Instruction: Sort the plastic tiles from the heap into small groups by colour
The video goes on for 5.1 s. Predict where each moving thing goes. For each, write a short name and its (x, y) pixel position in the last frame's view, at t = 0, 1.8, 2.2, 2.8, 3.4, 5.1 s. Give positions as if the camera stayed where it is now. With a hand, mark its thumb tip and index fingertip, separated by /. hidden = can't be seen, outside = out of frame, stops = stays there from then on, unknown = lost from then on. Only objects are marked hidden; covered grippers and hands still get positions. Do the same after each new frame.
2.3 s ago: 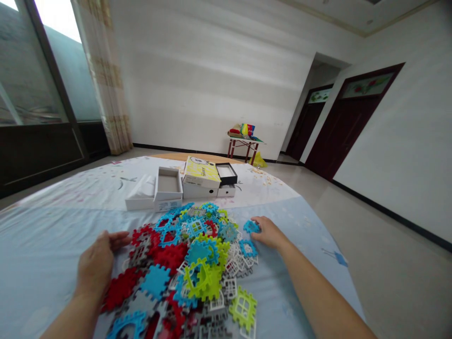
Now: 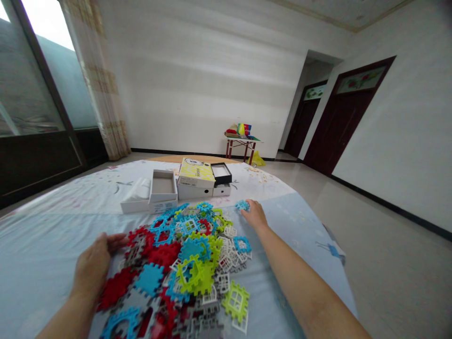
small blue frame tile: (242, 245) (242, 245) (239, 241) (236, 249) (238, 242) (244, 202)
right hand: (243, 211)/(246, 202) (234, 238)/(234, 227) (232, 255)/(231, 239) (232, 234)/(233, 226) (242, 241)/(239, 230) (247, 208)/(244, 199)

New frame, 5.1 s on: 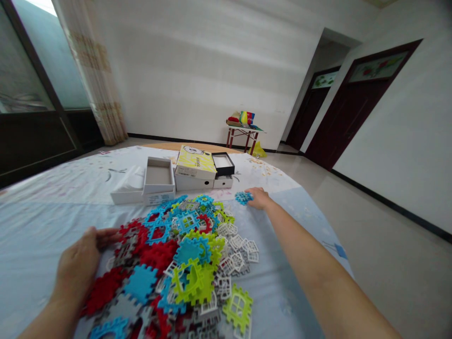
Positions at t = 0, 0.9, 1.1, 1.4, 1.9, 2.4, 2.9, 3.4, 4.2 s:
bunch of lime green tiles: (193, 282) (193, 282) (193, 282) (193, 282) (193, 282) (193, 282) (191, 297) (204, 270) (226, 268)
heap of colourful plastic tiles: (172, 268) (172, 268) (172, 268) (172, 268) (172, 268) (172, 268) (172, 276) (171, 281) (173, 276)
left hand: (97, 230)/(118, 234) (97, 232)/(117, 234) (96, 231)/(118, 234) (97, 231)/(117, 233) (98, 232)/(118, 234) (141, 234)/(144, 233) (143, 232)/(145, 232) (141, 229)/(145, 229) (171, 271)/(181, 236)
right hand: (250, 202)/(246, 192) (252, 200)/(254, 194) (252, 199)/(253, 193) (241, 215)/(239, 211) (229, 242)/(231, 228) (227, 243)/(221, 234) (202, 289)/(201, 235) (210, 266)/(205, 241) (243, 229)/(241, 223)

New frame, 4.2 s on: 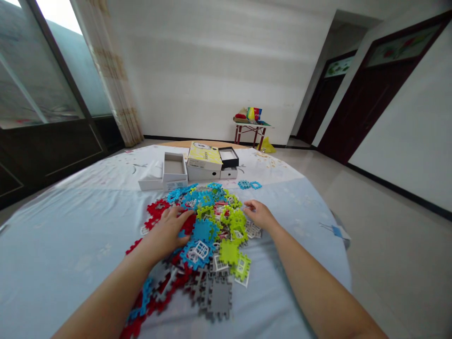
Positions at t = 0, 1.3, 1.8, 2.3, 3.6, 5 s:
left hand: (186, 235)/(193, 212) (166, 200)/(164, 196) (160, 204)/(162, 201) (162, 202)/(166, 203) (149, 202)/(153, 206) unknown
right hand: (245, 210)/(243, 206) (237, 204)/(229, 198) (215, 203)/(209, 197) (228, 199)/(224, 199) (252, 197)/(252, 195) (261, 189)/(263, 185)

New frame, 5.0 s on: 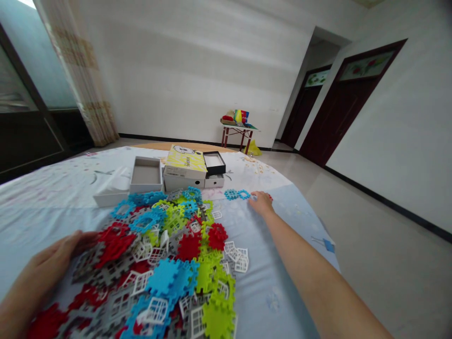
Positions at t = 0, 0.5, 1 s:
right hand: (250, 200)/(252, 195) (242, 197)/(247, 192) (223, 219)/(216, 214)

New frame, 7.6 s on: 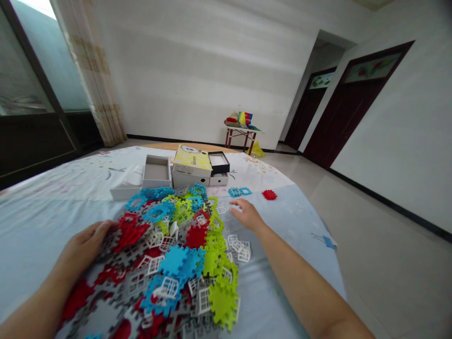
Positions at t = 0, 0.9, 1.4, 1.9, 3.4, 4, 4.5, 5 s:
white window tile: (222, 209) (241, 208) (252, 217) stops
white window tile: hidden hidden hidden hidden (244, 244) (244, 244) (240, 245) (255, 213)
left hand: (111, 224)/(116, 228) (112, 224)/(118, 227) (110, 225)/(117, 226) (111, 226)/(116, 226) (93, 226)/(100, 228) (95, 226)/(102, 229) stops
right hand: (232, 210)/(230, 203) (239, 207)/(235, 209) (257, 213)/(253, 210) (253, 220)/(250, 213) (254, 217)/(253, 213) (242, 248)/(241, 239) (241, 256)/(237, 247) (254, 216)/(252, 210)

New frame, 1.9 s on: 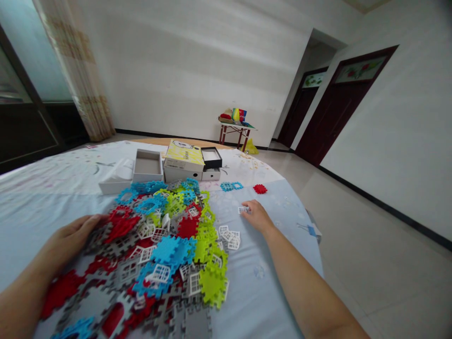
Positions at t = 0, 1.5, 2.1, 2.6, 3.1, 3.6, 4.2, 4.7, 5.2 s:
white window tile: hidden (234, 235) (234, 235) (231, 235) (246, 206) (237, 209) (238, 205) stops
white window tile: (224, 231) (224, 231) (224, 231) (224, 231) (224, 231) (224, 231) (223, 228) (236, 213) (248, 208)
left hand: (100, 219)/(105, 220) (81, 220)/(89, 222) (84, 219)/(91, 222) (84, 219)/(93, 222) (86, 220)/(93, 222) (96, 220)/(96, 223) (108, 221)/(107, 221) (113, 221)/(111, 220) (146, 216)/(146, 210)
right hand: (243, 212)/(241, 206) (244, 210)/(243, 206) (231, 237)/(231, 230) (231, 244)/(227, 237) (244, 208)/(242, 203) (235, 218)/(233, 215) (224, 236)/(223, 227) (233, 217)/(233, 215) (254, 203)/(252, 202)

